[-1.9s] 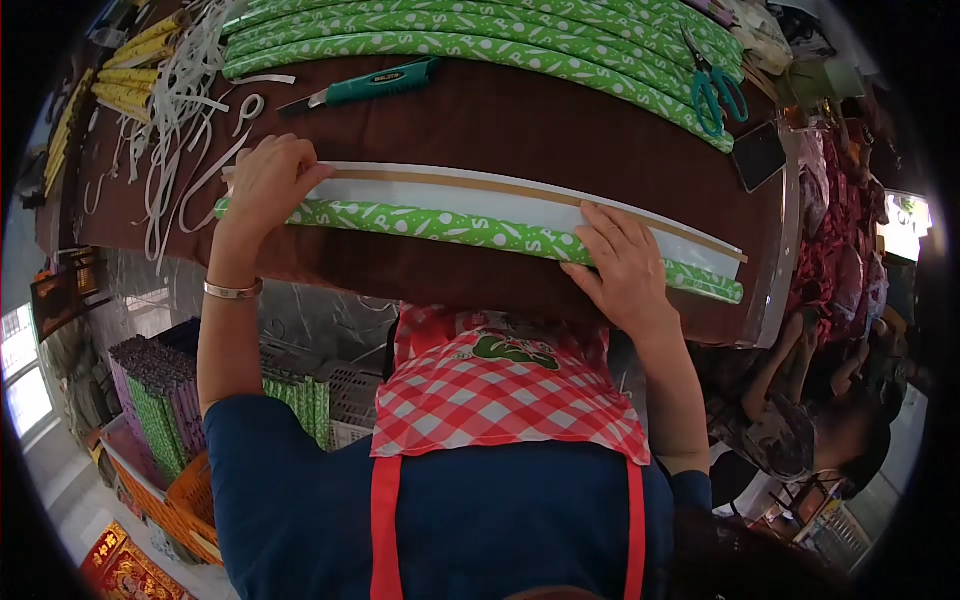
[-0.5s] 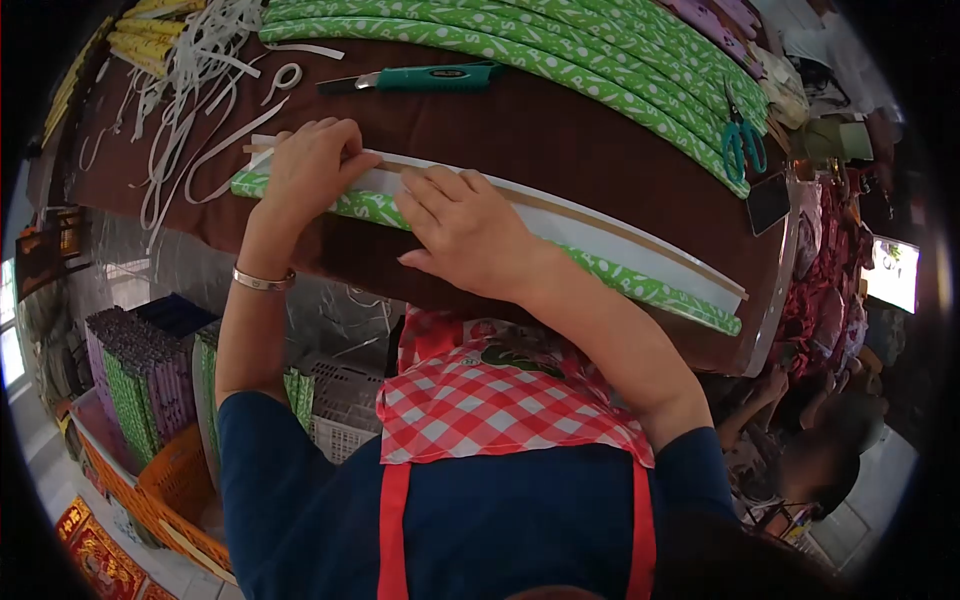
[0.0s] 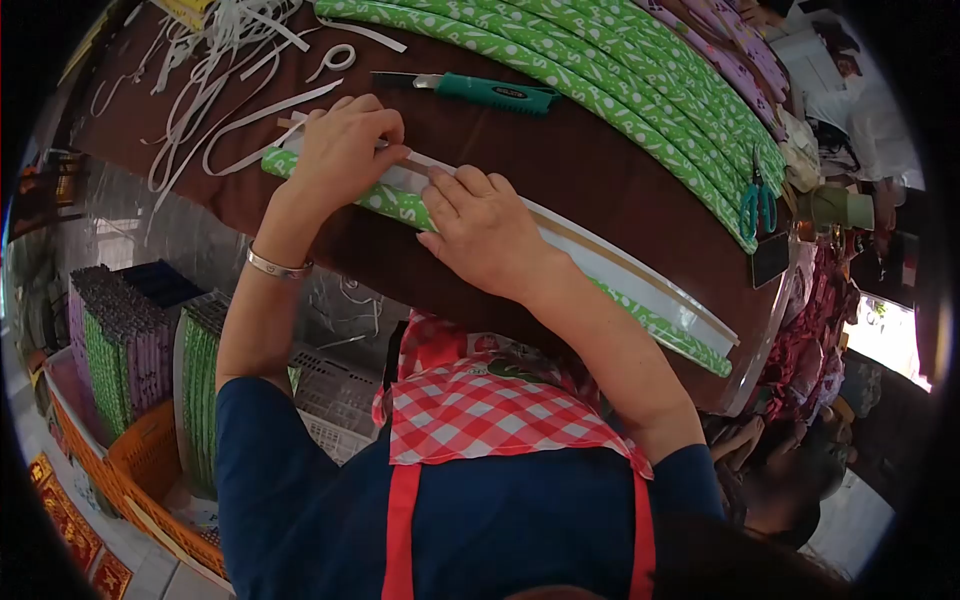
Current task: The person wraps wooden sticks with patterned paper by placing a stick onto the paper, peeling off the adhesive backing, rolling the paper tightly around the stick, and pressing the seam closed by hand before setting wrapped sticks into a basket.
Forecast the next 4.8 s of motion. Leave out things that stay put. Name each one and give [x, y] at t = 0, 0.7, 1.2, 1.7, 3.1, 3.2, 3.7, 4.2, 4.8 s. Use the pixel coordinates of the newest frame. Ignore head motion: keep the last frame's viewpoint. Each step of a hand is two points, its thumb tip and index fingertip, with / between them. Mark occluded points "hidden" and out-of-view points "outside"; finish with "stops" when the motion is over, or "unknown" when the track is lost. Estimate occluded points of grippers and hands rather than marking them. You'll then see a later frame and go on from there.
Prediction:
green patterned paper roll with thin stick: [507, 244] [498, 240] [495, 237] [496, 237] [496, 240] [496, 240] [495, 240] [498, 241] [557, 272]
white adhesive backing strip: [502, 196] [342, 133] [191, 146] [185, 126] [185, 126] [185, 126] [185, 126] [185, 126] hidden
left hand: [399, 149]/[386, 140] [253, 109]/[242, 109] [185, 70]/[168, 63] [283, 137]/[277, 139] [284, 117]/[275, 116] [284, 117]/[276, 117] [277, 112]/[271, 109] [364, 180]/[352, 156] [391, 219]/[406, 181]

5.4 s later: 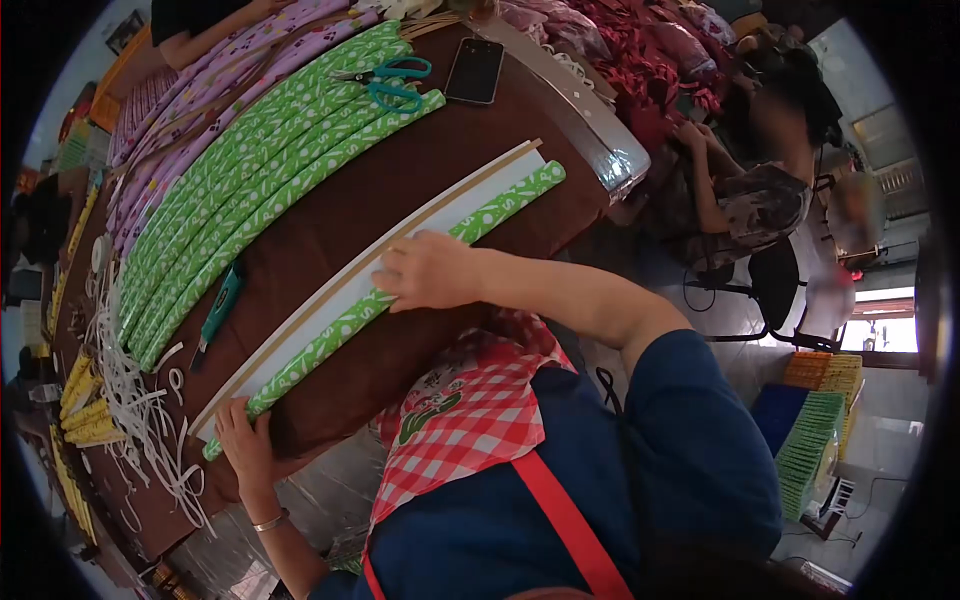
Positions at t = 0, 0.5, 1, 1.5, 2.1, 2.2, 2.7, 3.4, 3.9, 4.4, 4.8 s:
green patterned paper roll with thin stick: [372, 304] [355, 311] [330, 313] [318, 319] [364, 273] [367, 273] [364, 299] [339, 326] [354, 306] [368, 279] [366, 266]
left hand: [262, 417]/[244, 399] [255, 410]/[241, 396] [234, 396]/[225, 390] [241, 397]/[231, 389] [265, 380]/[239, 376] [266, 379]/[239, 374] [282, 396]/[253, 389] [284, 401]/[250, 395] [273, 398]/[246, 390] [245, 385]/[240, 381] [231, 370]/[219, 356]
right hand: [399, 309]/[384, 280] [446, 260]/[435, 237] [449, 243]/[429, 224] [446, 232]/[430, 217] [425, 251]/[431, 211] [425, 253]/[434, 213] [435, 266]/[437, 224] [432, 256]/[442, 224] [423, 229]/[437, 215] [409, 220]/[433, 211] [393, 202]/[414, 194]

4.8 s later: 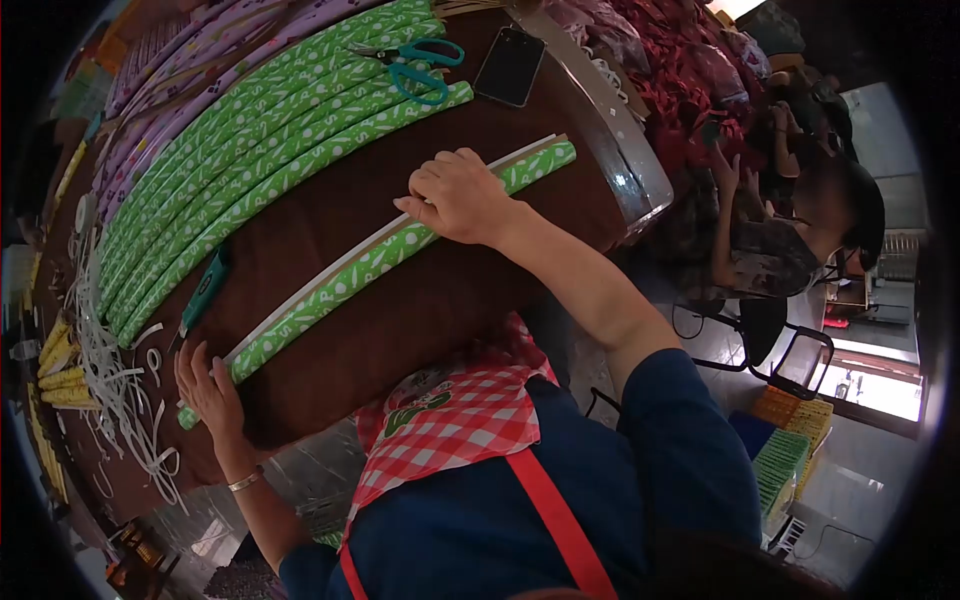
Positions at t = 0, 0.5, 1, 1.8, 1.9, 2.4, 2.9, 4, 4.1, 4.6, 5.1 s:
green patterned paper roll with thin stick: [363, 270] [342, 245] [344, 300] [309, 312] [309, 312] [311, 312] [312, 312] [315, 308] [322, 303] stops
left hand: [212, 361]/[199, 344] [182, 314]/[171, 303] [257, 367]/[239, 355] [255, 376]/[217, 358] [241, 384]/[200, 371] [226, 401]/[175, 401] [358, 343]/[312, 311] [214, 399]/[173, 413] [212, 406]/[172, 421] [304, 358]/[257, 336] [266, 362]/[247, 356]
right hand: [402, 206]/[426, 200] [387, 242]/[390, 209] [422, 265]/[420, 232] [405, 264]/[387, 235] [405, 264]/[386, 235] [396, 273]/[378, 245] stops

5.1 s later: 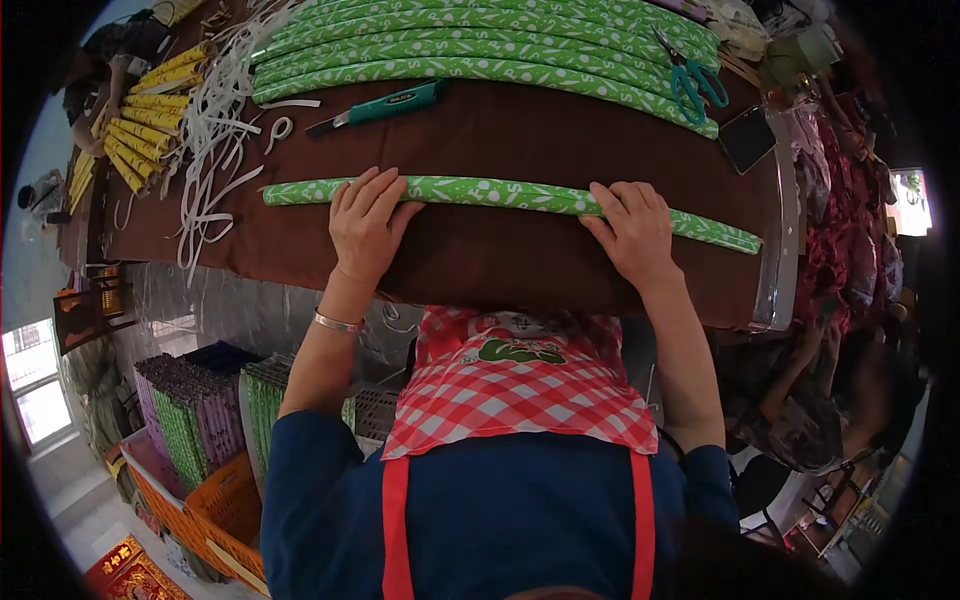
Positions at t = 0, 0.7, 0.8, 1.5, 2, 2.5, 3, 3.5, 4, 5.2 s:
left hand: [413, 201]/[402, 182] [367, 205]/[364, 175] [375, 207]/[371, 171] [528, 247]/[537, 184] [468, 210]/[473, 165] [485, 212]/[500, 183] [510, 214]/[528, 200] [547, 219]/[570, 182] [528, 225]/[557, 185] [589, 230]/[613, 215]
right hand: [587, 217]/[595, 187] [612, 227]/[622, 195] [614, 227]/[623, 196] unknown

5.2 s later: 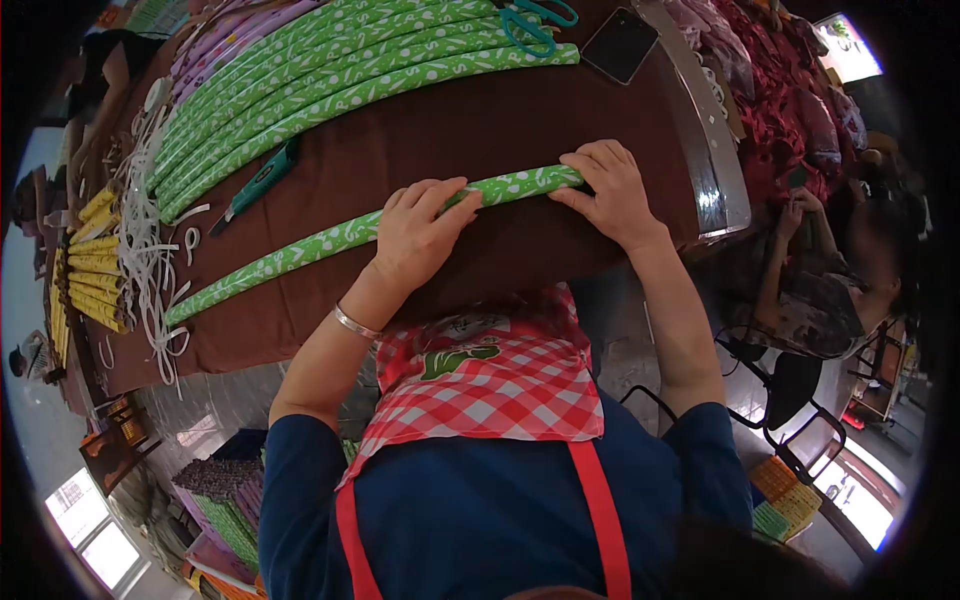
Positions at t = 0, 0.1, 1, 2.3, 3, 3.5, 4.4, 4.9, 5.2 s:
green patterned paper roll with thin stick: [387, 222] [387, 222] [373, 228] [348, 235] [343, 237] [339, 238] [320, 245] stops
left hand: [465, 218]/[477, 195] [466, 218]/[478, 197] [581, 240]/[573, 171] [330, 261]/[325, 238] [321, 266]/[322, 249] [322, 263]/[321, 249] [286, 288]/[246, 267] [285, 294]/[261, 267] [284, 297]/[263, 270]
right hand: [555, 196]/[565, 162] [555, 195]/[567, 160] [571, 185]/[575, 161] [557, 191]/[574, 161] [556, 191]/[573, 162] [559, 192]/[573, 160] [451, 218]/[443, 182] stops

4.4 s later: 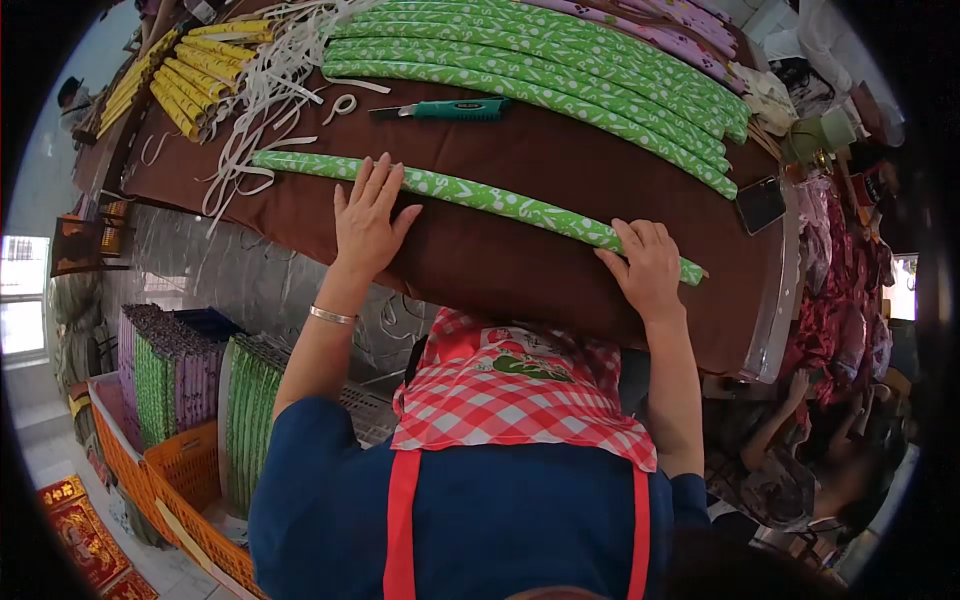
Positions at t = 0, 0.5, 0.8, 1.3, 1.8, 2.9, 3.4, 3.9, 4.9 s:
green patterned paper roll with thin stick: [487, 198] [488, 198] [485, 198] [499, 204] [523, 217] [543, 223] [538, 219] [560, 97] [511, 70]
left hand: [420, 210]/[400, 165] [416, 214]/[418, 176] [413, 216]/[417, 180] [571, 277]/[583, 220] [372, 185]/[353, 146] [454, 223]/[454, 172] [319, 173]/[289, 143] [298, 179]/[276, 169] [365, 405]/[365, 406]
right hand: [602, 252]/[617, 223] [601, 251]/[617, 224] [602, 252]/[616, 223] [631, 275]/[638, 243] [652, 291]/[663, 260] [641, 281]/[659, 246] [679, 296]/[699, 272] [728, 222]/[747, 203] [493, 282]/[480, 245]

